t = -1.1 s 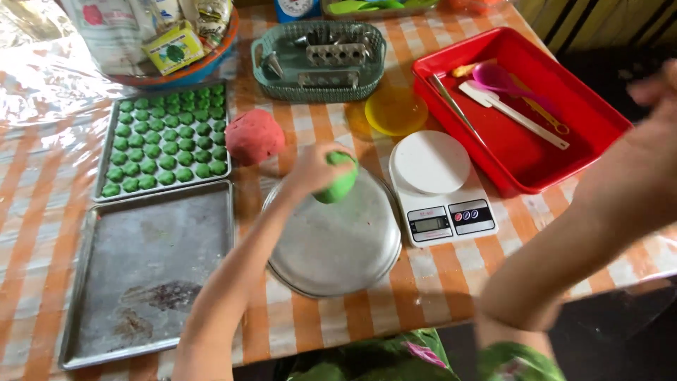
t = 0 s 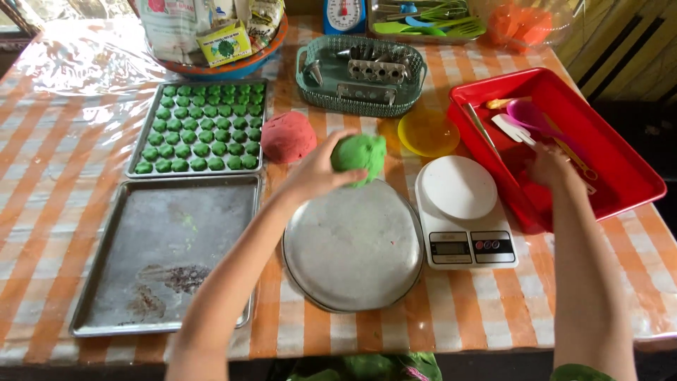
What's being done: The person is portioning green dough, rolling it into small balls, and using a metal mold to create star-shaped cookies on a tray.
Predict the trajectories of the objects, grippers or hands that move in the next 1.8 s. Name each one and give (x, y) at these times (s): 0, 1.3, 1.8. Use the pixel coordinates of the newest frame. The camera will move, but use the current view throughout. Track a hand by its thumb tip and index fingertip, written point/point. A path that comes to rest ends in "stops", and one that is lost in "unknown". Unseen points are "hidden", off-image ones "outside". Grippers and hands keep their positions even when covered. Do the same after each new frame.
green dough lump: (359, 159) (364, 136) (363, 134)
white plastic spatula: (529, 141) (371, 142) (362, 142)
left hand: (367, 177)/(358, 135) (365, 162)/(344, 133) (354, 161)/(342, 139)
right hand: (525, 160)/(535, 142) (382, 161)/(387, 158) (373, 159)/(378, 161)

